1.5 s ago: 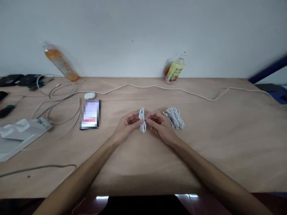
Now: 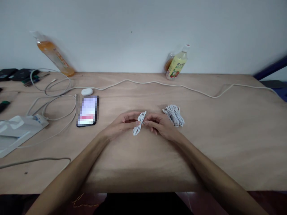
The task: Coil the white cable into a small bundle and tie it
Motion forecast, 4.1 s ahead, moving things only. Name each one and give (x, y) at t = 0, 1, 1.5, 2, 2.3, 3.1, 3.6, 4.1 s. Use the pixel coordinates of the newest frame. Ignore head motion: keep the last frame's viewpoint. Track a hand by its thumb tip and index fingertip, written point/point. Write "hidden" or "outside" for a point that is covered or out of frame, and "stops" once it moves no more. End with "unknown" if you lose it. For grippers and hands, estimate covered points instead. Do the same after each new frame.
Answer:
small coiled white cable: (140, 123) (140, 121) (139, 121) (139, 120) stops
white twist tie: (143, 122) (143, 121) (142, 121) (142, 120) (142, 120) (143, 116) stops
left hand: (144, 124)/(147, 116) (143, 121)/(144, 112) (142, 120)/(143, 113) (142, 121)/(142, 112) (142, 119)/(141, 111) (143, 117)/(139, 111) (144, 118)/(139, 111) (143, 118)/(141, 114)
right hand: (142, 122)/(143, 125) (143, 120)/(143, 123) (143, 121)/(141, 124) (141, 121)/(142, 123) (144, 120)/(143, 122) (141, 117)/(144, 118) (143, 117)/(142, 119) (145, 119)/(143, 122)

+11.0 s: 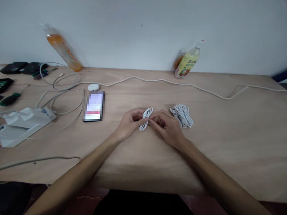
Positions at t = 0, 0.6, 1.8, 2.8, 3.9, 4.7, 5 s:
small coiled white cable: (146, 118) (146, 119) (147, 119) (147, 119) (147, 119) (135, 120) (135, 119)
left hand: (151, 120)/(151, 113) (152, 121)/(152, 114) (152, 122)/(153, 116) (153, 123)/(153, 115) (151, 126)/(152, 116) (150, 110)/(149, 121) (152, 112)/(148, 120)
right hand: (150, 120)/(149, 121) (149, 120)/(150, 123) (149, 118)/(150, 122) (149, 119)/(150, 123) (145, 121)/(146, 127) (155, 113)/(156, 119) (152, 115)/(156, 121)

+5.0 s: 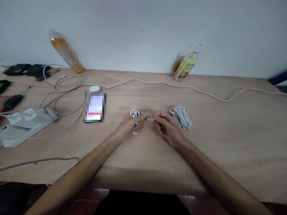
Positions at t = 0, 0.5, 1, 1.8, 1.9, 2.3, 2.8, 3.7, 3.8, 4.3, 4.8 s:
white twist tie: (149, 118) (150, 118) (150, 120) (150, 126) (150, 125) (150, 122) (150, 120) (148, 121) (149, 120) (150, 123) (147, 123)
left hand: (152, 113)/(148, 121) (151, 116)/(149, 119) (151, 118)/(150, 122) (150, 123)/(147, 126) (150, 123)/(148, 125) (151, 119)/(149, 123) (151, 119)/(149, 120) (149, 116)/(147, 122) (150, 117)/(148, 122) (154, 124)/(149, 126) (149, 122)/(150, 130)
right hand: (152, 116)/(156, 122) (151, 115)/(156, 121) (151, 119)/(151, 121) (149, 122)/(151, 126) (148, 122)/(151, 126) (151, 119)/(153, 121) (151, 119)/(153, 121) (151, 119)/(152, 120) (151, 117)/(153, 119) (149, 121)/(149, 120) (150, 120)/(150, 124)

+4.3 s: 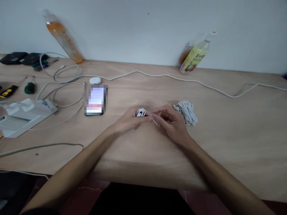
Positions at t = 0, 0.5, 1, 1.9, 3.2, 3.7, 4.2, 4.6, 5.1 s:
white twist tie: (153, 118) (150, 118) (153, 113) (153, 114) (158, 116) (156, 111) (155, 111) (154, 111) (155, 121)
left hand: (157, 119)/(152, 121) (152, 117)/(153, 125) (153, 114)/(151, 116) (153, 113)/(149, 116) (154, 113)/(149, 118) (152, 110)/(147, 120) (150, 108)/(151, 112) (151, 111)/(152, 113) (156, 118)/(151, 120)
right hand: (151, 116)/(152, 115) (153, 114)/(153, 118) (156, 113)/(155, 116) (154, 114)/(154, 117) (155, 115)/(156, 120) (155, 110)/(155, 115) (156, 111)/(153, 118) (154, 111)/(154, 116) (150, 120)/(156, 125)

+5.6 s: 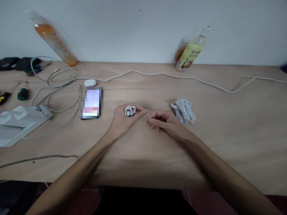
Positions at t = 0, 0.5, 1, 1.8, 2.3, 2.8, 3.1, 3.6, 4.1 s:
small coiled white cable: (130, 111) (135, 114) (136, 115) (136, 116) (134, 114) (134, 114) (130, 110) (130, 111) (132, 112)
white twist tie: (148, 115) (149, 116) (149, 116) (148, 114) (148, 114) (149, 112) (149, 110) (146, 106) (149, 107)
right hand: (147, 121)/(150, 125) (147, 119)/(151, 124) (151, 118)/(152, 123) (151, 116)/(149, 120) (150, 116)/(149, 121) (150, 115)/(150, 118) (152, 114)/(152, 117) (151, 114)/(152, 114) (151, 115)/(149, 118)

